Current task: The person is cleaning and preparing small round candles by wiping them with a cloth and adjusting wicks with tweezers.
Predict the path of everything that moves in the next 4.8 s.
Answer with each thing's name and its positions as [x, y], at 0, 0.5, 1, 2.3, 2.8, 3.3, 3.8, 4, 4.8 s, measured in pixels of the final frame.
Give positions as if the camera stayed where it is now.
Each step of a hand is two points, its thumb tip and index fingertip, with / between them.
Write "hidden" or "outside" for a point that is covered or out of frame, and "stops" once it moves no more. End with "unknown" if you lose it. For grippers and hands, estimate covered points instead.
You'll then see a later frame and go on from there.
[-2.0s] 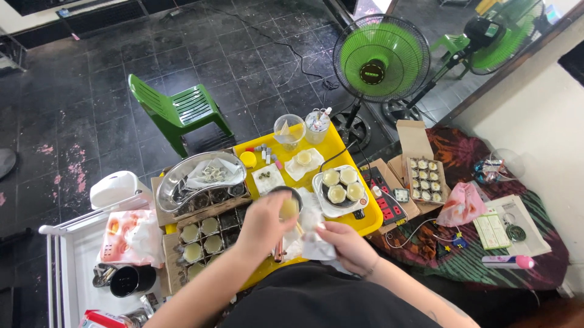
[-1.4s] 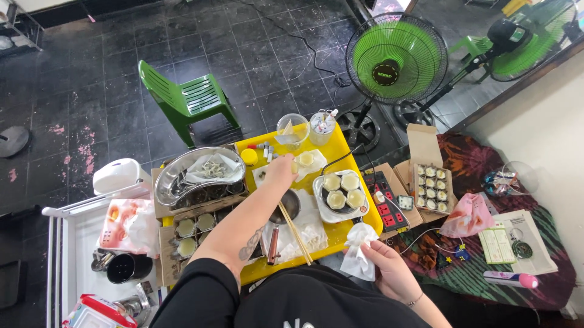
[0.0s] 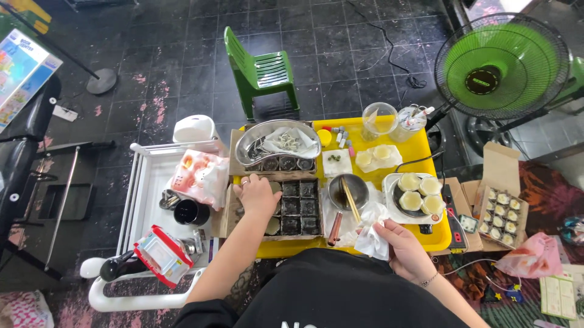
crumpled white wiping tissue: [372, 234] [378, 236] [350, 219] [359, 224] [359, 215] [409, 251] [420, 261] [421, 259] [415, 251]
small yellow glass candle: hidden [274, 185] [326, 209] [354, 217] [359, 216] [366, 178] [369, 170] stops
left hand: [280, 195]/[264, 187] [281, 196]/[261, 185] [329, 217]/[310, 203] [353, 230]/[341, 207] [354, 231]/[344, 207] [362, 192]/[355, 172] [357, 182]/[359, 166] [355, 178]/[358, 166] [347, 182]/[342, 170]
right hand: [379, 225]/[368, 223] [387, 227]/[376, 224] [361, 212]/[347, 209] [367, 213]/[351, 210] [360, 216]/[348, 215] [418, 245]/[401, 241] [429, 255]/[414, 250] [430, 254]/[414, 251] [424, 245]/[408, 242]

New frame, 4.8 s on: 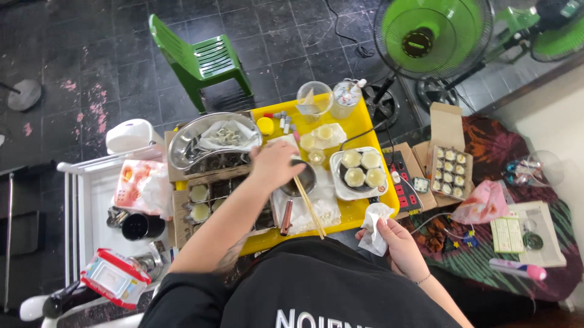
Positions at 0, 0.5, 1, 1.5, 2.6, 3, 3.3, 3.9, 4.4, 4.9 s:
crumpled white wiping tissue: [375, 228] [349, 225] [346, 227] [350, 227] [309, 198] [317, 225] [311, 232] [319, 208] [313, 212] [314, 215]
small yellow glass candle: [218, 206] [218, 206] [218, 206] [224, 207] [290, 219] [296, 216] [290, 211] [294, 213] [282, 206] [285, 197]
left hand: [302, 171]/[296, 159] [218, 207]/[209, 196] [234, 213]/[213, 203] [236, 218]/[214, 205] [301, 228]/[290, 203] [308, 230]/[297, 205] [302, 224]/[290, 198] [306, 224]/[295, 202] [296, 216]/[279, 193] [298, 214]/[286, 187]
right hand: [382, 221]/[368, 221] [355, 214]/[342, 219] [352, 217]/[339, 221] [357, 217]/[343, 220] [304, 208]/[290, 204] [309, 208]/[294, 219] [307, 220]/[297, 219] [318, 215]/[306, 208] [317, 208]/[303, 208] [320, 210]/[302, 211]

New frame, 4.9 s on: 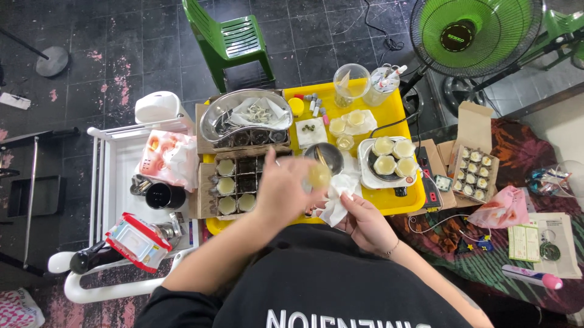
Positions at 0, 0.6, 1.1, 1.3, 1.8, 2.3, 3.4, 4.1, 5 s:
crumpled white wiping tissue: [339, 200] [382, 214] [386, 207] [383, 205] [362, 197] [356, 186] [335, 186] [331, 177] [333, 190]
small yellow glass candle: [318, 176] [315, 131] stops
small yellow glass candle: [225, 167] [225, 167] [225, 167] [225, 167] [225, 167] [221, 170] [267, 176] [321, 193] [324, 181]
left hand: [326, 196]/[316, 167] [311, 142]/[315, 125] [308, 146]/[313, 128] [306, 146]/[317, 126] [240, 183]/[238, 176] [232, 176]/[215, 167] [274, 186]/[263, 162] [328, 206]/[324, 176] [331, 191]/[323, 168]
right hand: [345, 194]/[327, 195] [393, 213]/[373, 206] [394, 205]/[378, 199] [392, 205]/[374, 198] [371, 192]/[354, 192] [364, 181]/[348, 180] [342, 183]/[333, 171] [342, 178]/[327, 175] [339, 187]/[326, 188]

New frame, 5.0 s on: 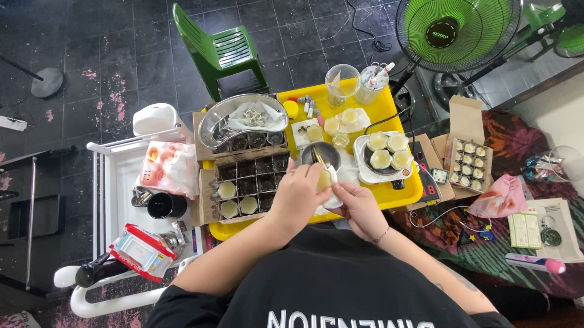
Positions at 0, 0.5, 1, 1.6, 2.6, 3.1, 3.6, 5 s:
crumpled white wiping tissue: [332, 189] [333, 171] [343, 185] [336, 197] [332, 182] [346, 211] [387, 206] [350, 205]
small yellow glass candle: [322, 179] [330, 187] [318, 186] [320, 191] [328, 196] [317, 178] [296, 139] [292, 144]
left hand: [330, 190]/[321, 167] [338, 199]/[331, 171] [325, 197]/[318, 170] [328, 202]/[323, 177] [336, 210]/[332, 182] [325, 194]/[322, 168] [293, 145]/[295, 133] [239, 195]/[228, 185]
right hand: [337, 185]/[325, 187] [345, 179]/[323, 180] [361, 174]/[340, 173] [337, 189]/[329, 196] [342, 184]/[326, 187] [348, 188]/[334, 203] [400, 191]/[379, 198] [359, 190]/[340, 201]

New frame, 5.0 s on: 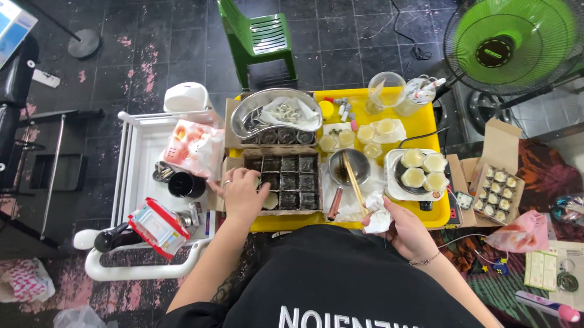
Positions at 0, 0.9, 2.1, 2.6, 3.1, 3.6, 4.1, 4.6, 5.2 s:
crumpled white wiping tissue: [377, 213] [378, 223] [355, 200] [345, 217] [363, 192] [359, 204] [364, 184] [346, 219] [353, 190]
small yellow glass candle: [269, 200] [273, 197] [350, 201] [344, 194] [344, 189] [350, 195] [352, 197] [346, 194] [356, 214]
left hand: [264, 184]/[255, 173] [275, 209]/[261, 197] [352, 215]/[355, 185] [348, 208]/[346, 179] [347, 206]/[345, 173] [357, 211]/[352, 181] [355, 217]/[357, 182] [350, 210]/[350, 178] [353, 230]/[365, 199]
right hand: [389, 200]/[367, 207] [389, 206]/[369, 214] [363, 194]/[342, 188] [354, 204]/[339, 208] [382, 185]/[354, 171] [355, 207]/[360, 192] [375, 186]/[350, 175] [361, 199]/[349, 210] [364, 195]/[342, 206]

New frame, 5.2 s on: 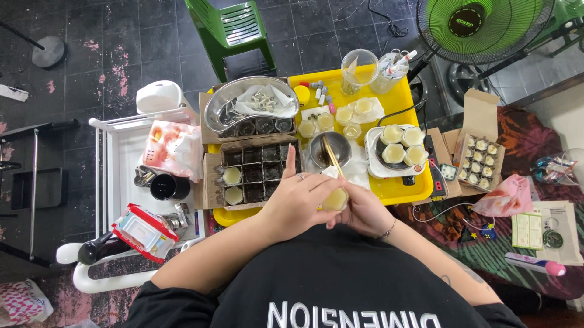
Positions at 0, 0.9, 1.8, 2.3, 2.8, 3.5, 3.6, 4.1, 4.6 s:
crumpled white wiping tissue: [332, 176] [349, 192] [413, 189] [431, 195] [442, 199] [413, 203] [398, 200] [357, 196] [357, 199]
small yellow glass candle: [334, 199] [338, 188] [356, 177] hidden hidden [384, 190] [384, 190] hidden hidden
left hand: [334, 215]/[342, 183] [342, 203]/[343, 173] [355, 188]/[364, 166] [364, 188]/[370, 187] [386, 192]/[382, 192] [292, 186]/[288, 169] [263, 193]/[252, 178] [244, 208]/[224, 199] [250, 204]/[229, 196]
right hand: [343, 179]/[323, 192] [355, 179]/[339, 176] [430, 182]/[413, 173] [450, 191]/[433, 182] [461, 196]/[446, 187] [426, 193]/[409, 190] [409, 189]/[394, 188] [365, 181]/[349, 182] [367, 185]/[349, 186]

